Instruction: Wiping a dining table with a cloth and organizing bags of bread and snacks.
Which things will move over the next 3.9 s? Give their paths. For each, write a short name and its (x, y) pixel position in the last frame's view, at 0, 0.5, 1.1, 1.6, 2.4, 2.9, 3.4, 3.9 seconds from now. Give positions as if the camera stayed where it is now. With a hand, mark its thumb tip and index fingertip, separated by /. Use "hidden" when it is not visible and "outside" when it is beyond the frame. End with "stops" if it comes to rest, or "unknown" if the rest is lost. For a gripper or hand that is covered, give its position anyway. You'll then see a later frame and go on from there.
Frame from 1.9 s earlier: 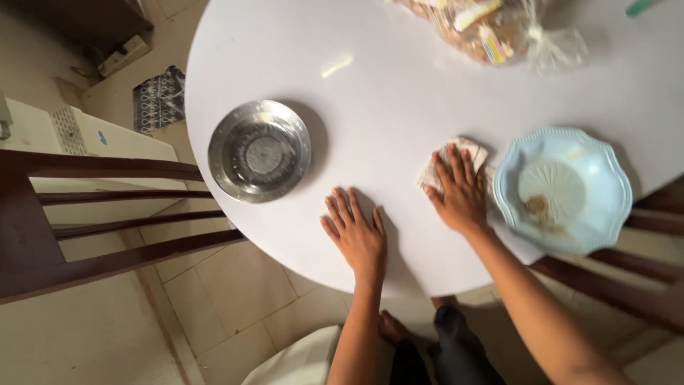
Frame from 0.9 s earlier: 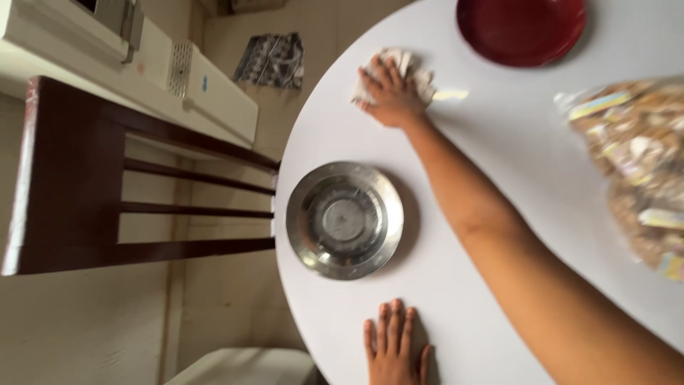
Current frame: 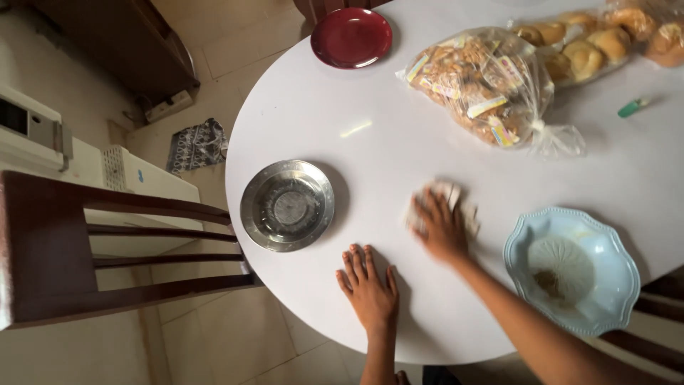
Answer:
off-white wiping cloth: (442, 212) (473, 278) (447, 215) (437, 209) (452, 291) (652, 228) (517, 346) (540, 342)
light blue scalloped bowl: (571, 271) (571, 271) (571, 271) (571, 271) (555, 268) (426, 243) (472, 269) (575, 276)
left hand: (387, 267)/(363, 246) (383, 270)/(366, 250) (385, 275)/(367, 255) (512, 223)/(492, 209) (483, 272)/(471, 259) (375, 283)/(359, 274) (418, 297)/(401, 286) (519, 279)/(505, 269)
right hand: (412, 230)/(414, 199) (435, 295)/(443, 261) (413, 235)/(417, 201) (410, 230)/(411, 198) (454, 321)/(467, 297) (523, 263)/(538, 239) (471, 338)/(490, 312) (498, 367)/(507, 336)

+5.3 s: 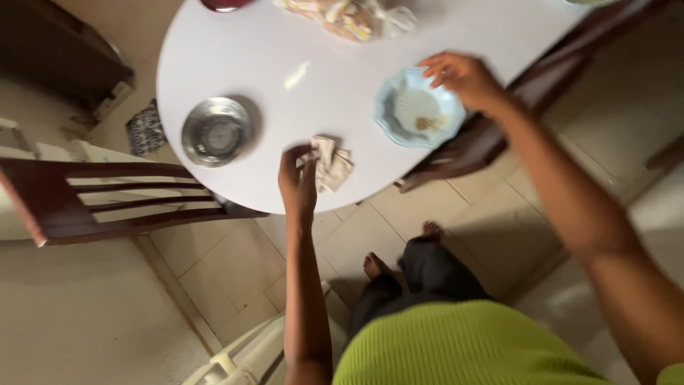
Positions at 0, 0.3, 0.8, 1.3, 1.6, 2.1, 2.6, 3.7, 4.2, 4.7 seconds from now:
left hand: (312, 161)/(309, 147) (461, 91)/(462, 73) (674, 19)/(679, 5) outside outside outside outside outside outside outside
right hand: (441, 84)/(428, 72) (626, 64)/(602, 54) outside outside outside outside outside outside outside outside

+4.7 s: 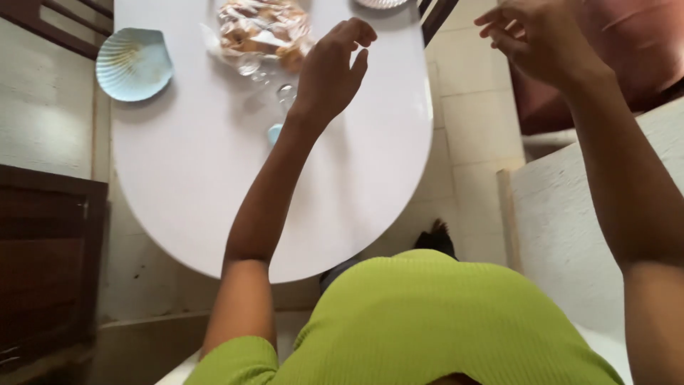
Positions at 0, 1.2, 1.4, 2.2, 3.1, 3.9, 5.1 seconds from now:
left hand: (364, 52)/(367, 39) outside outside outside outside outside outside
right hand: (491, 31)/(484, 23) outside outside outside outside outside outside

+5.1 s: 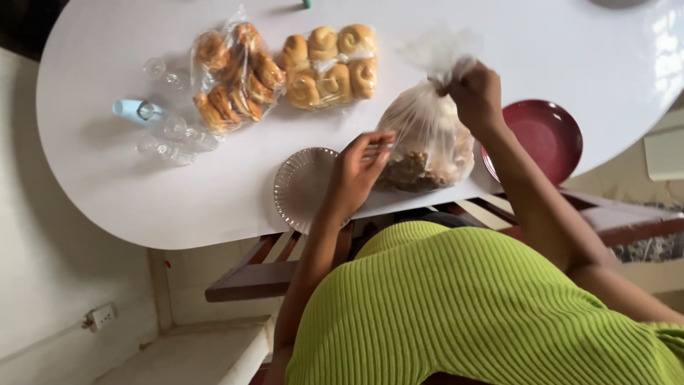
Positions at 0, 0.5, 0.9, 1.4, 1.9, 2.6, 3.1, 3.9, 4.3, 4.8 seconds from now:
clear plastic bag of snack packets: (424, 137) (427, 143) (427, 143) (418, 152) (426, 123) (423, 160) (419, 154) (414, 131) (415, 133) (423, 151)
left hand: (386, 154)/(389, 135) (436, 141)/(441, 142) (417, 160)/(423, 160) (339, 196)/(341, 185) (404, 121)/(406, 110) (416, 125)/(418, 123) (414, 143)/(422, 132) (408, 158)/(401, 128) (404, 164)/(415, 128) (432, 145)/(427, 138)
right hand: (444, 83)/(444, 81) (438, 209)/(430, 206) (431, 94)/(429, 87) (402, 101)/(416, 87) (414, 67)/(420, 58) (427, 134)/(430, 119) (438, 117)/(450, 101) (429, 159)/(432, 144) (417, 152)/(427, 138) (456, 133)/(447, 130)

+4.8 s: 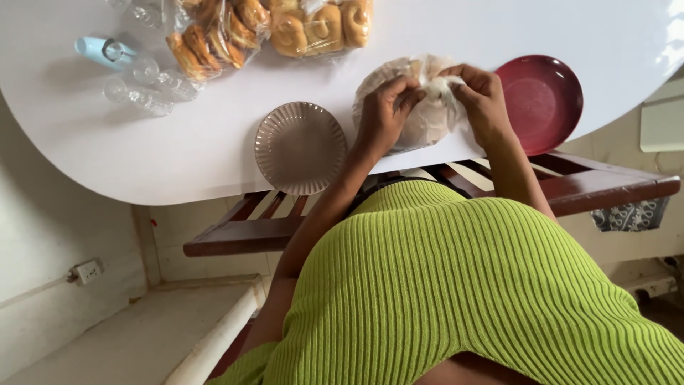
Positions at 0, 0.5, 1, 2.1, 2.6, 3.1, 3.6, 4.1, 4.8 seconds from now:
clear plastic bag of snack packets: (415, 105) (413, 118) (411, 122) (396, 131) (389, 128) stops
left hand: (425, 99)/(420, 92) (423, 101)/(415, 90) (425, 93)/(422, 79) (386, 94)/(387, 79) (358, 82)/(355, 79) (334, 78)/(334, 79) (352, 81)/(355, 82) (349, 80)/(351, 82) (334, 87)/(336, 88)
right hand: (452, 87)/(442, 83) (437, 97)/(431, 80) (435, 92)/(437, 87) (407, 93)/(404, 87) (365, 91)/(365, 83) (353, 88)/(358, 90) (365, 92)/(367, 88) (368, 89)/(371, 89) (347, 93)/(353, 91)

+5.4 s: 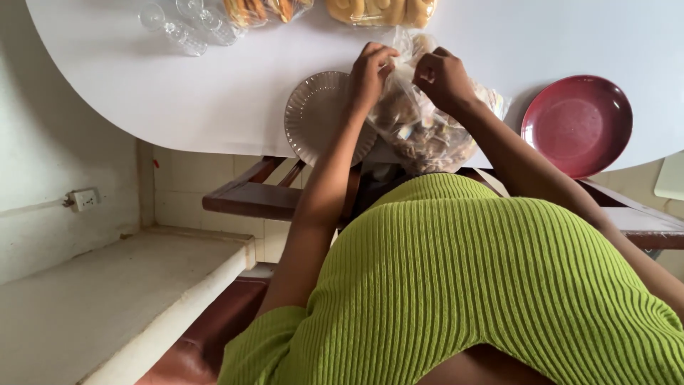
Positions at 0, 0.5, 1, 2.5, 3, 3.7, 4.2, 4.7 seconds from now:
clear plastic bag of snack packets: (433, 120) (436, 118) (432, 115) (437, 106) (434, 116) (464, 80) (486, 79) (471, 92)
left hand: (393, 66)/(394, 57) (391, 59)/(393, 53) (382, 50)/(381, 53) (378, 57)/(372, 59) (407, 54)/(403, 45) outside (464, 46)/(481, 24) (504, 47)/(504, 54)
right hand: (417, 81)/(421, 77) (422, 66)/(425, 60) (391, 62)/(399, 56) (412, 84)/(414, 89) (417, 57)/(430, 30) (610, 2)/outside (590, 36)/(571, 20) (577, 57)/(556, 42)

